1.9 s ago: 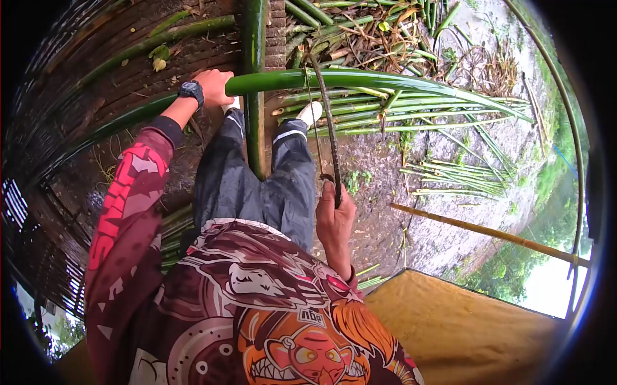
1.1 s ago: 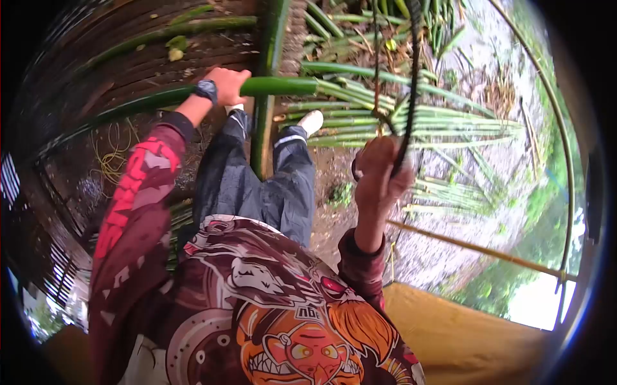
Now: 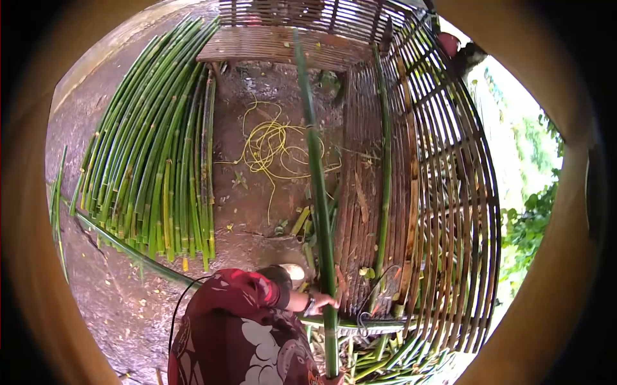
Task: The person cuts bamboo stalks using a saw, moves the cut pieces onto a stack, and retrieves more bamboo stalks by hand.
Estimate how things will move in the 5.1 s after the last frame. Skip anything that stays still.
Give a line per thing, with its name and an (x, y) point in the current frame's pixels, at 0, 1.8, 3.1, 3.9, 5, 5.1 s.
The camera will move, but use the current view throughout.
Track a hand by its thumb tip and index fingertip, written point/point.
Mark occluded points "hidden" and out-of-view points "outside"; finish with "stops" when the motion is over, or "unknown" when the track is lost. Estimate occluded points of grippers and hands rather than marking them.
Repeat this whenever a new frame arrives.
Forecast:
thick green bamboo pole: hidden hidden outside (378, 213) (364, 179) (365, 178)
left hand: (338, 303)/(337, 302) (310, 333)/(328, 318) (286, 330)/(300, 327) (394, 232)/(385, 226) (381, 170)/(371, 178) (378, 168)/(367, 177)
right hand: (326, 364)/(336, 363) (316, 334)/(314, 333) (314, 372)/(316, 367) (335, 363)/(355, 361) (303, 366)/(326, 368) (305, 364)/(325, 366)

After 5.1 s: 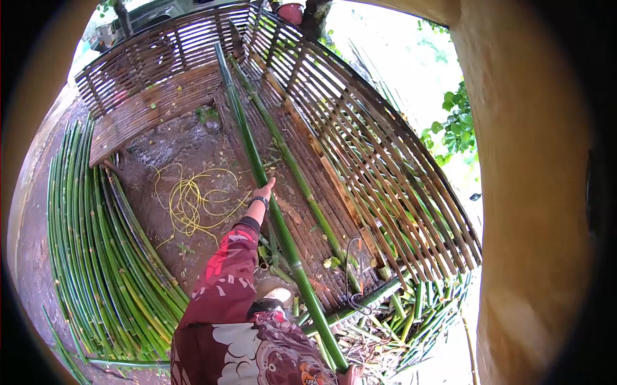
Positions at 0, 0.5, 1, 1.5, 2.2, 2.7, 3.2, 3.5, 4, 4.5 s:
bow saw: (355, 272) (355, 272) (355, 272) (362, 263) (366, 310) (370, 306) (370, 347) (370, 346) (374, 337) (370, 344)
thick green bamboo pole: (267, 193) (280, 184) (318, 248) (317, 253) (337, 259) (337, 260) (333, 293) stops
left hand: (274, 176)/(271, 189) (283, 180)/(283, 176) (335, 285)/(341, 285) (329, 284)/(338, 284) (339, 277)/(345, 268) (339, 277)/(346, 270) (338, 314)/(342, 306) stops
right hand: (332, 369)/(351, 360) (329, 311)/(344, 309) (345, 300)/(356, 298) (360, 293)/(366, 292) (351, 327)/(348, 329) (355, 321)/(352, 323) (357, 361)/(351, 363) (356, 360)/(351, 362) (362, 351)/(358, 353) (357, 358)/(352, 360)

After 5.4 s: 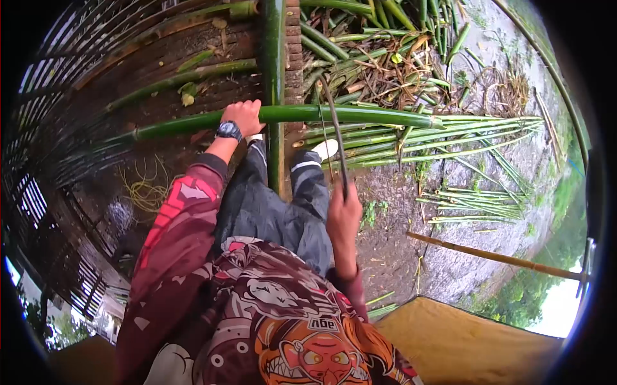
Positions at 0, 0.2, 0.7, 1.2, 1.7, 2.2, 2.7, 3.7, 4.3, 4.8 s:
bow saw: (334, 133) (332, 129) (327, 104) (328, 95) (335, 138) (329, 87) (336, 129) (338, 116) (336, 102) (340, 115)
right hand: (336, 178)/(336, 182) (335, 180)/(334, 183) (331, 142)/(331, 147) (325, 146)/(323, 148) (338, 193)/(335, 196) (325, 148)/(323, 153) (341, 189)/(339, 194) (337, 168)/(335, 173) (338, 139)/(337, 147) (344, 166)/(341, 173)

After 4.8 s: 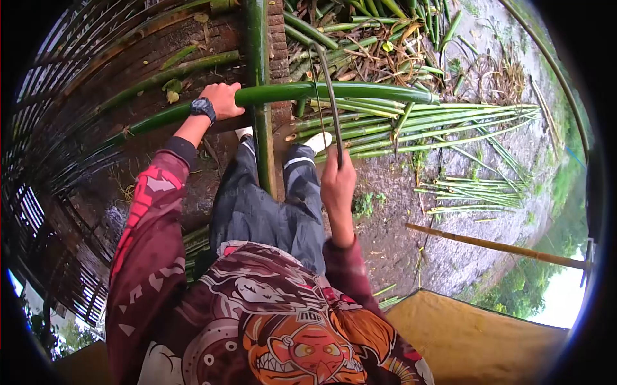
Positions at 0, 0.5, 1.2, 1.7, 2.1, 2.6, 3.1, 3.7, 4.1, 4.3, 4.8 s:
bow saw: (328, 101) (326, 93) (330, 102) (327, 101) (362, 100) (209, 43) (186, 45) stops
thick green bamboo pole: (210, 103) (209, 103) (207, 102) (207, 102) (191, 108) (160, 150) (118, 180) (141, 301) (170, 321) (178, 327) hidden
left hand: (241, 108)/(235, 93) (239, 106)/(234, 90) (233, 102)/(226, 92) (231, 98)/(225, 88) (230, 101)/(226, 91) (162, 128)/(155, 151) (161, 157)/(163, 158) (142, 289)/(145, 283) (184, 301)/(190, 302) (205, 307)/(210, 314) (93, 270)/(81, 261)
right hand: (332, 153)/(329, 161) (327, 132)/(328, 140) (334, 158)/(332, 158) (331, 148)/(329, 155) (353, 140)/(348, 150) (239, 101)/(233, 84) (284, 165)/(272, 145) (192, 256)/(177, 238) (163, 293)/(151, 280) (221, 161)/(209, 150) (187, 183)/(176, 177)

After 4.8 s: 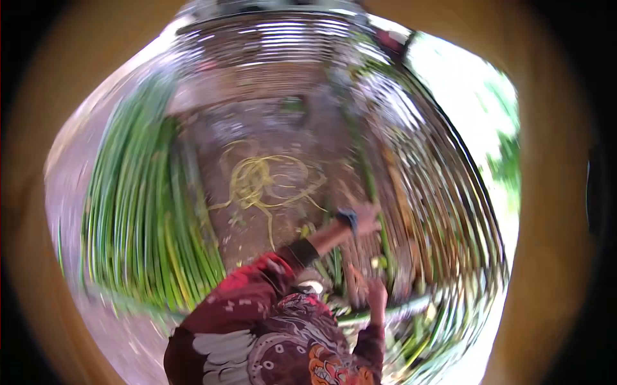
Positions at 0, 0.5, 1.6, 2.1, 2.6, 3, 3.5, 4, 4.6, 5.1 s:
long tapered green bamboo stalk: hidden outside outside outside outside outside outside (453, 350) (390, 258) (410, 227)
left hand: (374, 225)/(372, 207) (341, 345)/(349, 344) (338, 326)/(339, 322) (339, 327)/(340, 325) (342, 344)/(344, 340) (386, 372)/(388, 363) (349, 196)/(360, 196) (372, 335)/(382, 328) (356, 252)/(366, 253) (367, 213)/(374, 214)
right hand: (364, 289)/(368, 282) (331, 372)/(329, 369) (296, 367)/(288, 368) (282, 345)/(276, 347) outside (393, 345)/(389, 343) outside/(368, 383) (371, 310)/(370, 301) (377, 367)/(374, 359) (401, 332)/(395, 328)

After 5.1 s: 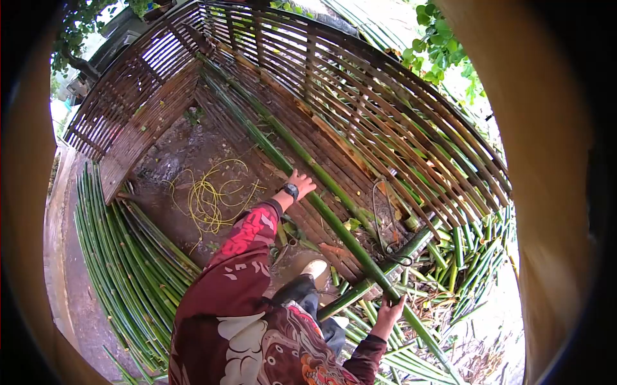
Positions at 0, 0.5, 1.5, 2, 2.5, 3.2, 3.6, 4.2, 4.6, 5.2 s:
bow saw: (386, 221) (386, 221) (386, 215) (414, 246) (394, 274) (397, 290) (402, 310) (406, 308) (402, 317) (415, 287)
long tapered green bamboo stalk: (328, 217) (331, 201) (336, 201) (354, 221) (363, 233) (370, 241) (372, 266) stops
left hand: (302, 191)/(312, 187) (301, 168)/(309, 159) (329, 200)/(339, 193) (326, 200)/(338, 193) (326, 199)/(338, 194) (348, 220)/(355, 217) (361, 253)/(364, 252) (358, 259)/(361, 252) stops
right hand: (407, 296)/(400, 292) (385, 246)/(379, 246) (399, 251)/(400, 249) (402, 279)/(405, 282) (376, 298)/(375, 300) (374, 316)/(373, 317) (383, 329)/(380, 331) (394, 325)/(391, 327) (391, 334)/(386, 336) (404, 305)/(400, 308)

